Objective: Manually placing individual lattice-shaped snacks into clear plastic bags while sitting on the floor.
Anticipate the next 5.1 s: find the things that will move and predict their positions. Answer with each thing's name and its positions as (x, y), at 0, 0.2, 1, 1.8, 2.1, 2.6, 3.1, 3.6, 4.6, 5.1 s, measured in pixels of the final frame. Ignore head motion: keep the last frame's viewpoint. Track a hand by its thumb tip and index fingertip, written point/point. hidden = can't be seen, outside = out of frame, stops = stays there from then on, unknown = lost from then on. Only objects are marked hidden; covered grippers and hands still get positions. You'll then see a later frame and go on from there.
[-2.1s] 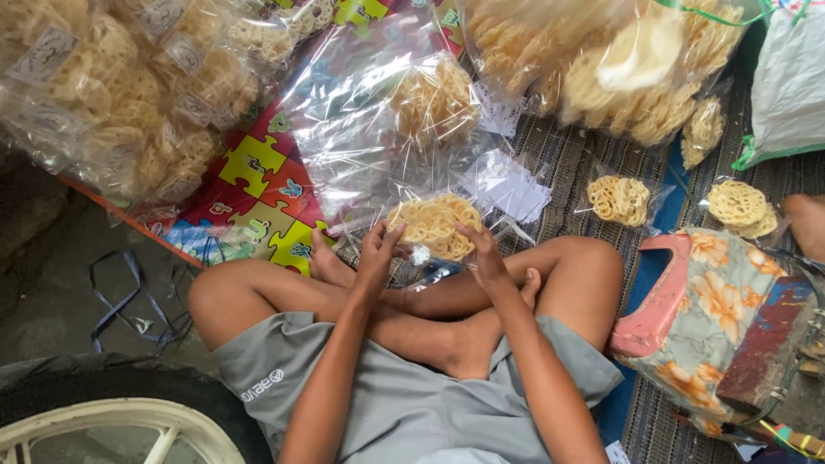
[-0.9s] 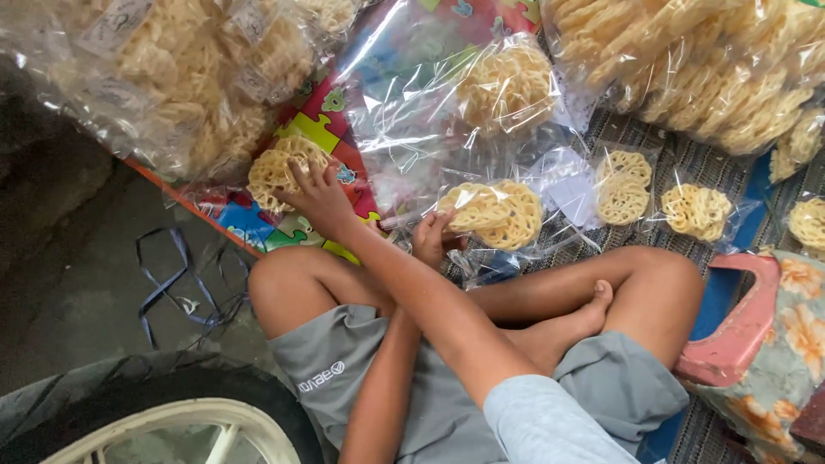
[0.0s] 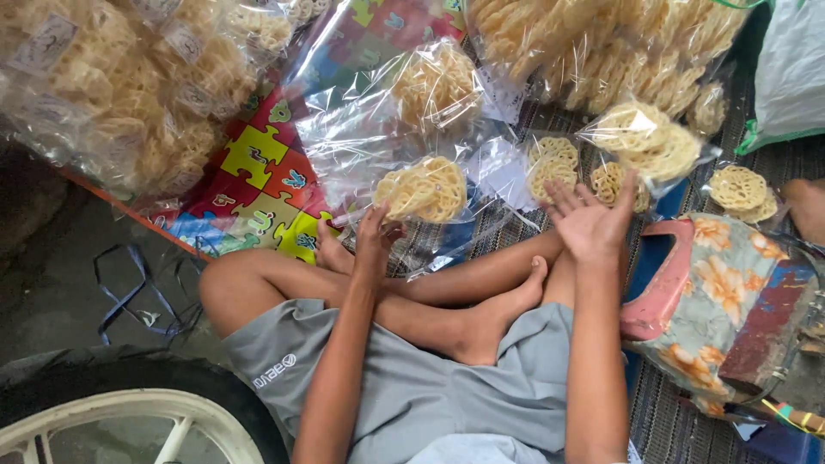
small clear packet of lattice crackers: (420, 191) (436, 200) (439, 212) (428, 216) (428, 216) (430, 215) (428, 216) (431, 213) (449, 209) (448, 227)
small clear packet of lattice crackers: (647, 140) (629, 156) stops
left hand: (384, 203)/(388, 209) (398, 208)/(397, 213) (410, 213)/(406, 208) (426, 223)/(405, 205) (424, 221)/(404, 212) (425, 219)/(406, 208) (421, 217)/(406, 208) (418, 216)/(405, 216) (438, 246)/(436, 206) (448, 251)/(437, 217)
right hand: (640, 169)/(582, 185) (551, 193)/(528, 190) (452, 220)/(456, 223) (449, 233)/(453, 227) (444, 233)/(448, 229) (445, 229)/(449, 224) (449, 230)/(453, 230) (448, 227)/(453, 223) (477, 204)/(475, 194) (474, 204)/(464, 203)

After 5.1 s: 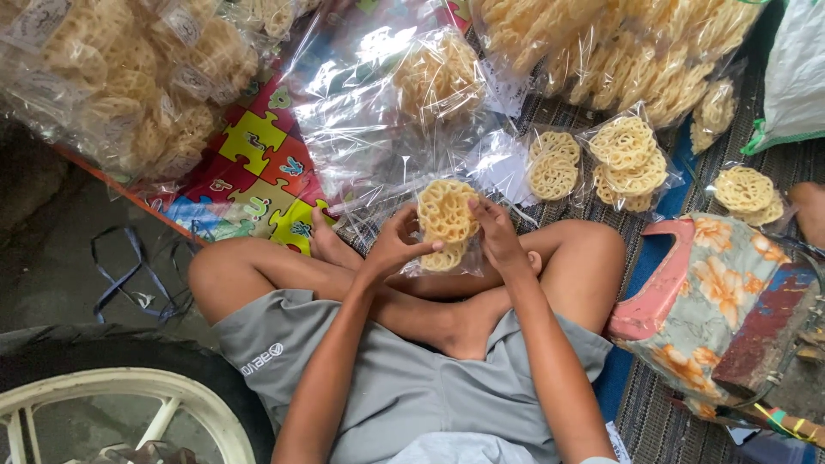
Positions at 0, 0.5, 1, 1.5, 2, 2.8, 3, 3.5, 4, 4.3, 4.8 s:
small clear packet of lattice crackers: (446, 223) (427, 208) (420, 211) (411, 199) (408, 204) (422, 199) (432, 213) (439, 219) stops
left hand: (445, 247)/(435, 212) (429, 221)/(413, 196) (430, 230)/(412, 203) (425, 220)/(404, 198) (434, 228)/(412, 204) (390, 209)/(387, 189) (404, 207)/(400, 193) (411, 210)/(412, 207) stops
right hand: (473, 201)/(464, 200) (439, 252)/(443, 191) (447, 237)/(441, 201) (438, 234)/(434, 198) (434, 230)/(441, 233) (452, 217)/(454, 205) (454, 221)/(455, 194) (452, 225)/(452, 191) (452, 226)/(459, 196) (449, 226)/(454, 195) (447, 227)/(451, 193)

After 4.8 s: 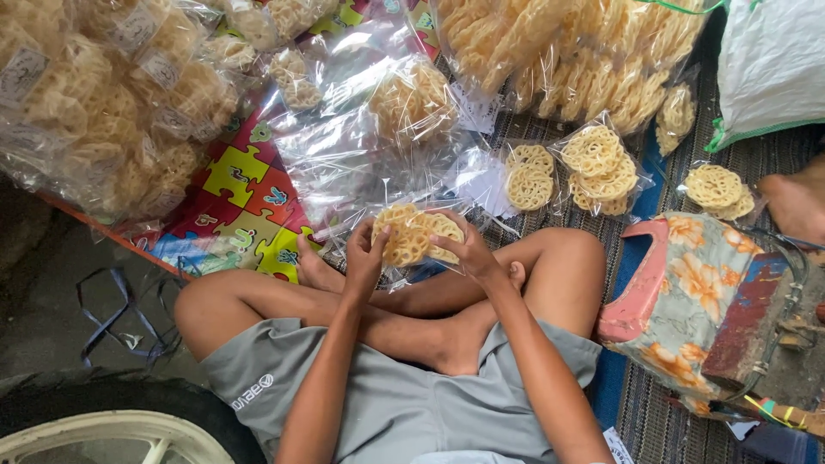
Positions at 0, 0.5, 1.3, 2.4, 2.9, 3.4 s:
small clear packet of lattice crackers: (418, 235) (437, 212) (470, 265) (469, 249) (433, 214) (382, 132)
large clear plastic bag partly filled with cracker packets: (411, 133) (411, 133) (411, 133) (404, 127) (395, 128) (366, 119)
left hand: (392, 226)/(392, 225) (385, 226)/(382, 210) (406, 253)/(399, 246) (398, 239)/(391, 245) (410, 238)/(410, 239) (402, 232)/(414, 232)
right hand: (427, 240)/(428, 208) (461, 210)/(460, 193) (482, 242)/(483, 237) (488, 232)/(486, 229) (445, 228)/(457, 200) (413, 155)/(370, 161)

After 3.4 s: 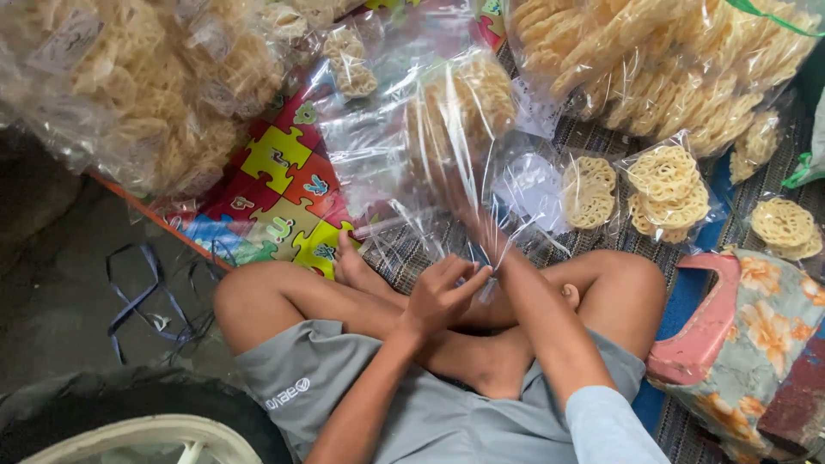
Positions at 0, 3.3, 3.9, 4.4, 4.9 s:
small clear packet of lattice crackers: (588, 192) (588, 192) (601, 189) (659, 192) (485, 274)
large clear plastic bag partly filled with cracker packets: (458, 142) (480, 151) (488, 149) stops
left hand: (476, 269)/(490, 271) (450, 268)/(468, 262) (459, 261)/(472, 257) (478, 268)/(458, 245) (480, 276)/(470, 260)

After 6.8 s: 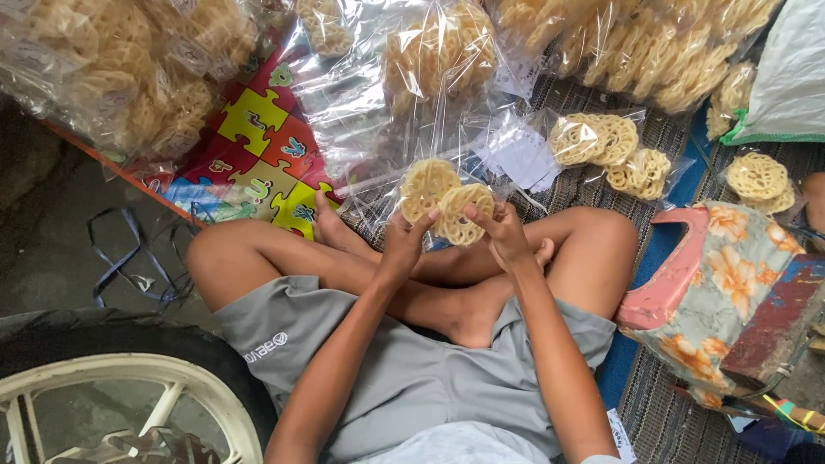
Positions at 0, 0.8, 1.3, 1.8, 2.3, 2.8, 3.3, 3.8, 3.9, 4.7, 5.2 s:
left hand: (441, 213)/(437, 207) (439, 214)/(435, 202) (441, 213)/(438, 201) (435, 210)/(435, 203) (439, 212)/(437, 203) (439, 217)/(438, 210) (437, 213)/(437, 213) (407, 189)/(413, 177) (411, 191)/(415, 182) (405, 188)/(417, 185) (380, 182)/(393, 173)
right hand: (465, 206)/(465, 200) (462, 210)/(466, 204) (462, 210)/(466, 200) (458, 212)/(463, 200) (459, 215)/(466, 199) (465, 205)/(468, 195) (465, 206)/(467, 198) (471, 197)/(477, 190) (474, 197)/(480, 192) (470, 197)/(475, 186) (499, 181)/(475, 172)

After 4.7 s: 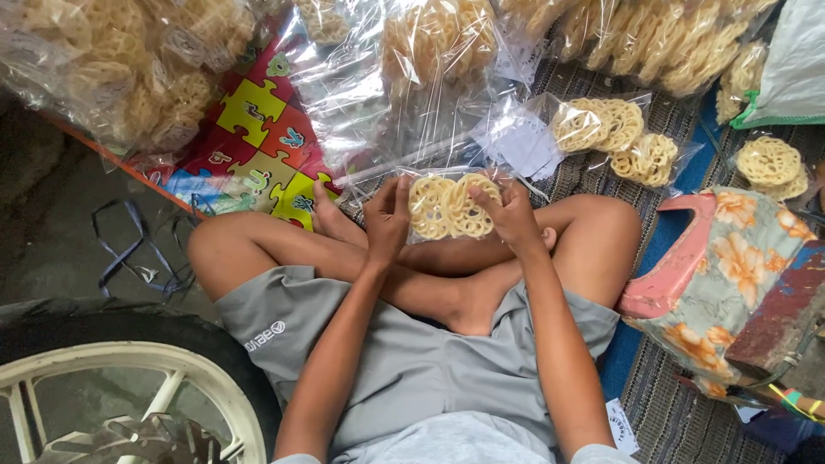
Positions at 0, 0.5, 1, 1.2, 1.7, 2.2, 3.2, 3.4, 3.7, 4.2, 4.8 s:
small clear packet of lattice crackers: (452, 206) (440, 194) (445, 205) (443, 206) (449, 214) (441, 214) (451, 145) (529, 91) (501, 198) (492, 216) (421, 142)
left hand: (403, 181)/(416, 178) (378, 175)/(392, 166) (394, 181)/(396, 167) (385, 178)/(393, 176) (394, 180)/(401, 174) (357, 164)/(364, 161) (392, 115)/(390, 106) (461, 179)/(425, 123) (423, 191)/(419, 171) (417, 177)/(415, 169) (424, 159)/(422, 153)
right hand: (470, 190)/(475, 179) (499, 172)/(475, 164) (493, 173)/(479, 173) (492, 174)/(479, 178) (505, 182)/(489, 179) (526, 168)/(502, 169) (465, 138)/(471, 139) (553, 79)/(548, 92) (521, 174)/(514, 166) (503, 187)/(503, 189) (431, 171)/(440, 140)

